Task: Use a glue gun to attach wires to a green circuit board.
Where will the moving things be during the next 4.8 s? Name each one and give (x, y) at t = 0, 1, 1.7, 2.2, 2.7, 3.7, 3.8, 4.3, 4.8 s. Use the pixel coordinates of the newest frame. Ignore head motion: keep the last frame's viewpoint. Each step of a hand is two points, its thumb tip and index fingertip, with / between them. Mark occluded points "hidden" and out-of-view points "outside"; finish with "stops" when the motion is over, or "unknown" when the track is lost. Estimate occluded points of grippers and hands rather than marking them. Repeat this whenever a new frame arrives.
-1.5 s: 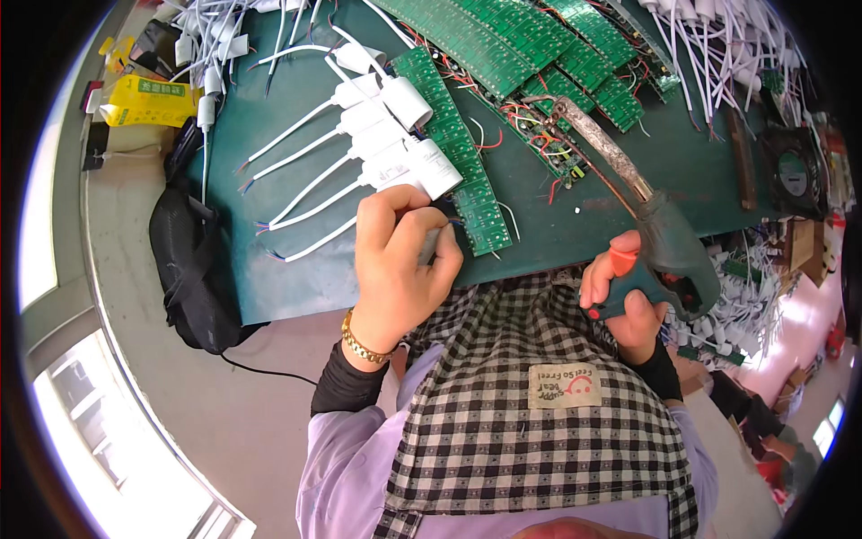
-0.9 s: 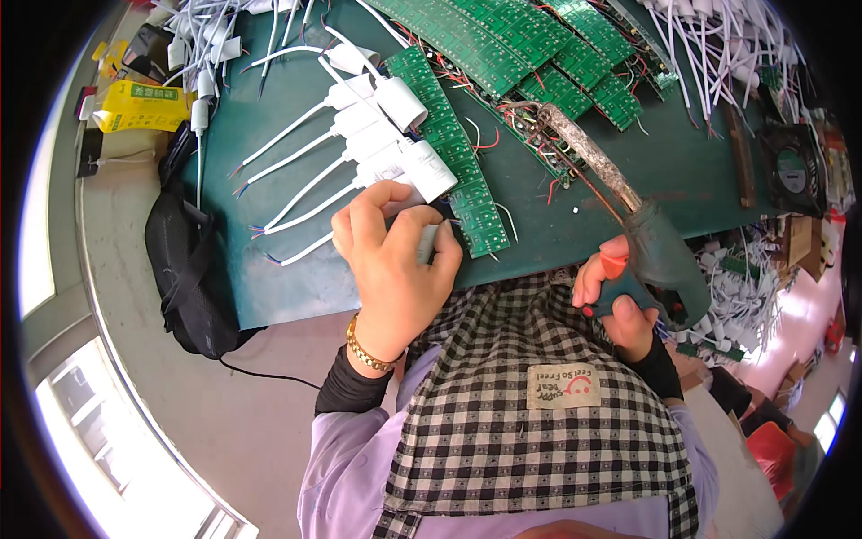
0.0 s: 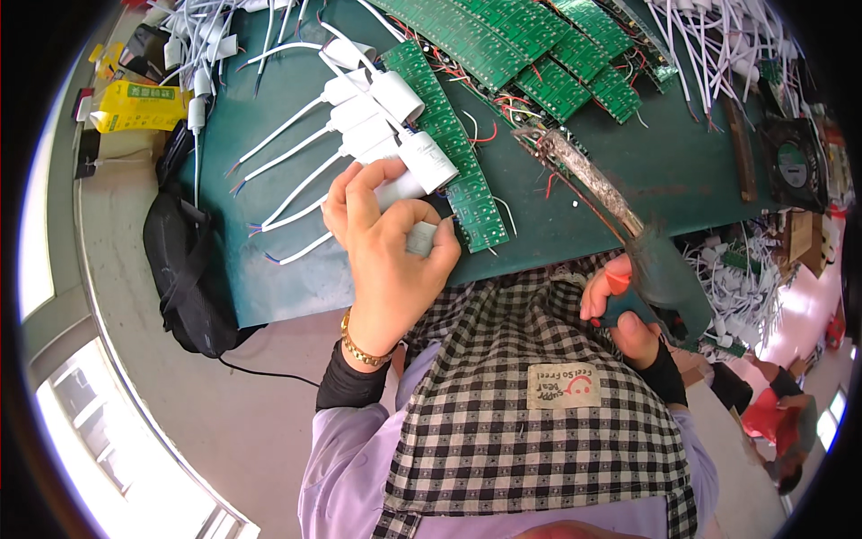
dark green soldering gun with orange trigger: (651, 256) (626, 288) (633, 285) (624, 287) (618, 287) (670, 244) (676, 237) (693, 226) (699, 215)
white lamp socket with cable: (420, 237) (425, 234) (426, 236) (421, 233) (419, 233) (422, 231) (422, 237) (423, 191) (416, 200)
left hand: (439, 228)/(430, 226) (438, 223)/(431, 220) (441, 225)/(432, 217) (432, 228)/(430, 218) (439, 225)/(433, 222) (435, 227)/(431, 213) (427, 246)/(421, 211) (390, 179)/(410, 152) (209, 106)/(192, 103)
right hand: (632, 324)/(610, 257) (613, 345)/(589, 305) (615, 350)/(595, 290) (609, 352)/(586, 299) (608, 347)/(586, 311) (646, 321)/(622, 253) (651, 314)/(627, 246) (669, 295)/(646, 229) (675, 281)/(654, 216)

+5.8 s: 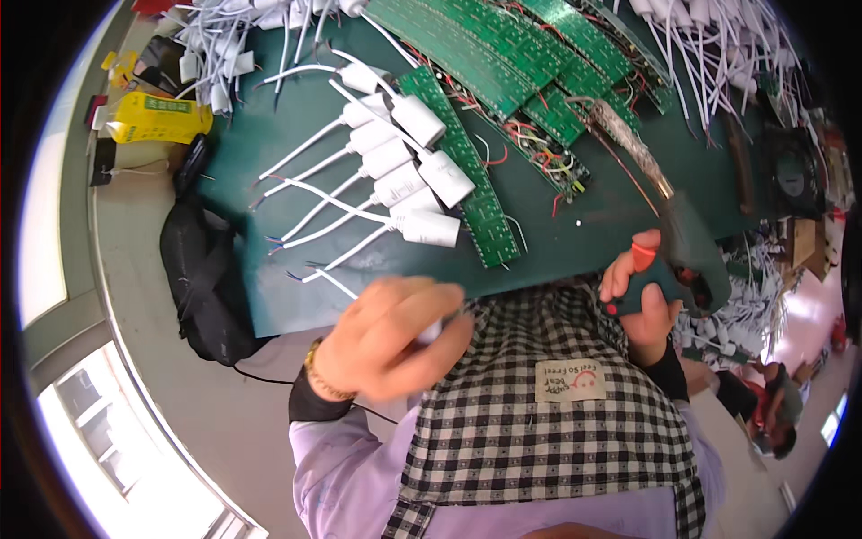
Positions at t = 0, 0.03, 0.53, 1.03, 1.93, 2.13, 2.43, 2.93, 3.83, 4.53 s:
dark green soldering gun with orange trigger: (683, 222) (684, 222) (651, 281) (624, 306) (619, 312) (634, 315) (682, 298) (638, 316) (640, 320) (620, 323)
white lamp socket with cable: (430, 330) (442, 317) (441, 255) (444, 256) (446, 254) (446, 255) (447, 255) (447, 258) (438, 271) (447, 275)
left hand: (445, 330)/(462, 327) (453, 320)/(471, 315) (464, 263)/(469, 258) (464, 267)/(470, 261) (466, 264)/(470, 260) (466, 263)/(470, 259) (468, 265)/(470, 261) (466, 263)/(472, 261) (465, 274)/(469, 272) (473, 277)/(478, 274)
right hand: (654, 292)/(636, 235) (654, 293)/(637, 235) (635, 344)/(617, 288) (612, 372)/(596, 325) (609, 370)/(600, 338) (614, 372)/(605, 327) (646, 366)/(642, 286) (621, 380)/(608, 315) (621, 380)/(607, 317) (611, 377)/(595, 325)

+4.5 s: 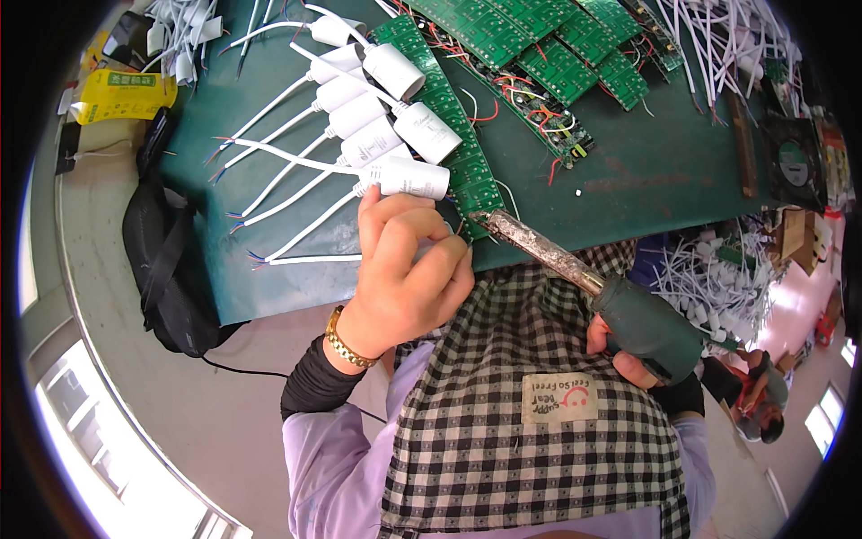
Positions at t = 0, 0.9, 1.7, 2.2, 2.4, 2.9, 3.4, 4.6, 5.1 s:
dark green soldering gun with orange trigger: (622, 305) (646, 302) (649, 305) (619, 309) (618, 315) (649, 303) (622, 304) (627, 296) (722, 242)
white lamp socket with cable: (423, 249) (423, 252) (418, 237) (421, 231) (422, 230) (422, 230) hidden hidden (427, 227)
left hand: (453, 252)/(460, 247) (451, 252)/(462, 247) (448, 250)/(453, 240) (441, 236)/(453, 232) stops
right hand: (614, 365)/(593, 306) (622, 366)/(611, 297) (616, 368)/(607, 303) (601, 361)/(591, 320) (601, 349)/(593, 320) (608, 352)/(605, 314) (602, 364)/(591, 315) (617, 352)/(595, 325) (694, 320)/(669, 238)

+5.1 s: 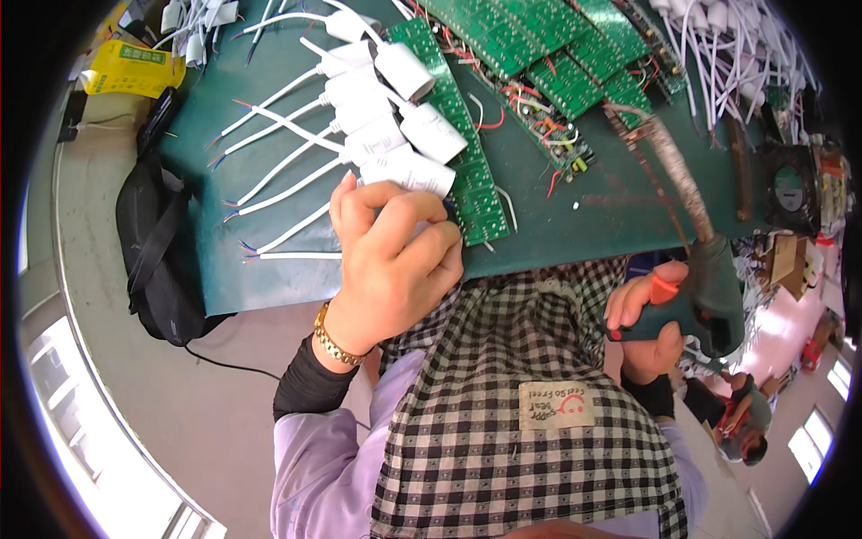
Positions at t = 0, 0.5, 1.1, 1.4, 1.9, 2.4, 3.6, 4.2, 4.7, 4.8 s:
dark green soldering gun with orange trigger: (711, 263) (761, 189) (757, 187) (756, 186) (740, 216) (628, 292) (753, 193) (757, 201) stops
left hand: (440, 239)/(448, 239) (441, 243)/(446, 243) (430, 245)/(443, 245) (430, 244)/(443, 243) (437, 243)/(445, 241) (436, 246)/(444, 242) (442, 246)/(445, 242) (436, 249)/(442, 247) (416, 116)/(416, 75) (412, 45)/(407, 7)
right hand: (680, 337)/(658, 257) (745, 243)/(724, 170) (740, 242)/(721, 173) (738, 239)/(720, 170) (719, 288)/(691, 217) (619, 354)/(602, 333) (728, 256)/(708, 179) (736, 257)/(721, 186) (734, 249)/(718, 183) (732, 249)/(717, 183)

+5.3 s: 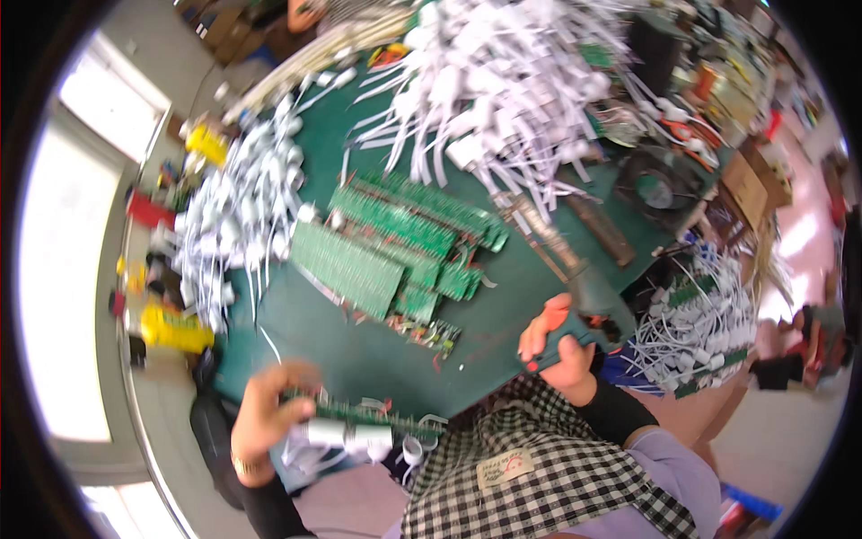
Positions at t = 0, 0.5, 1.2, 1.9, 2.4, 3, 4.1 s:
dark green soldering gun with orange trigger: (593, 294) (693, 324) (682, 322) (653, 273) (647, 279) (649, 296) (244, 73)
long green circuit board strip: (364, 416) outside (479, 37) (463, 125) stops
left hand: (319, 410)/(307, 395) (177, 55)/(223, 13) (450, 114)/(442, 115) (418, 257)/(419, 227) (284, 153)/(283, 148) (242, 137)/(239, 134) (269, 308)/(266, 308)
right hand: (572, 345)/(553, 300) (659, 358)/(659, 316) (648, 358)/(644, 317) (627, 312)/(615, 268) (620, 319)/(612, 271) (615, 334)/(613, 278) (302, 149)/(276, 130)

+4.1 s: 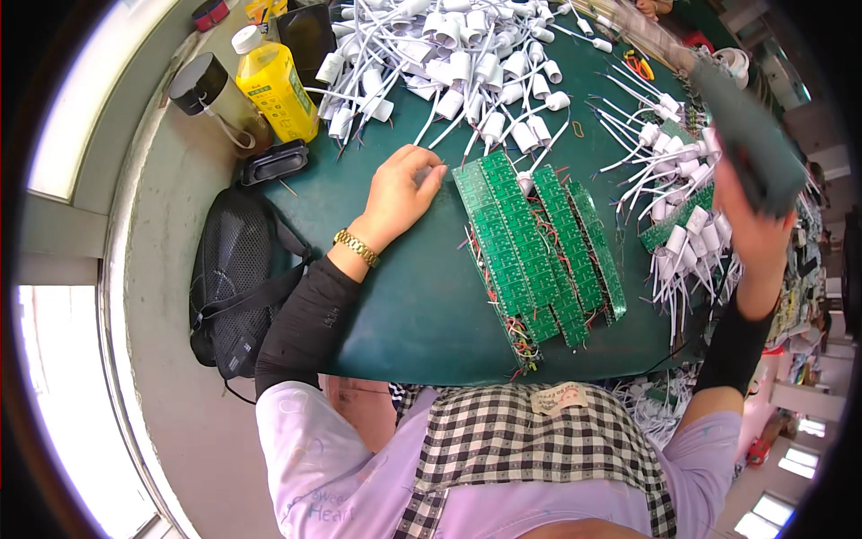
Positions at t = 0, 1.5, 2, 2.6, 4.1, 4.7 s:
dark green soldering gun with orange trigger: (727, 108) (565, 212) (570, 211) (593, 195) (584, 212) (578, 210)
white lamp socket with cable: (423, 172) (443, 168) (444, 166) (446, 165) (433, 168) (439, 171)
left hand: (425, 175)/(421, 172) (456, 175)/(452, 174) (453, 173)/(450, 172) (456, 172)/(453, 172) (446, 170)/(446, 166) (453, 176)/(447, 174)
right hand: (692, 177)/(698, 151) (554, 268)/(549, 244) (557, 265)/(553, 248) (574, 250)/(570, 220) (570, 266)/(563, 226) (565, 269)/(556, 231)

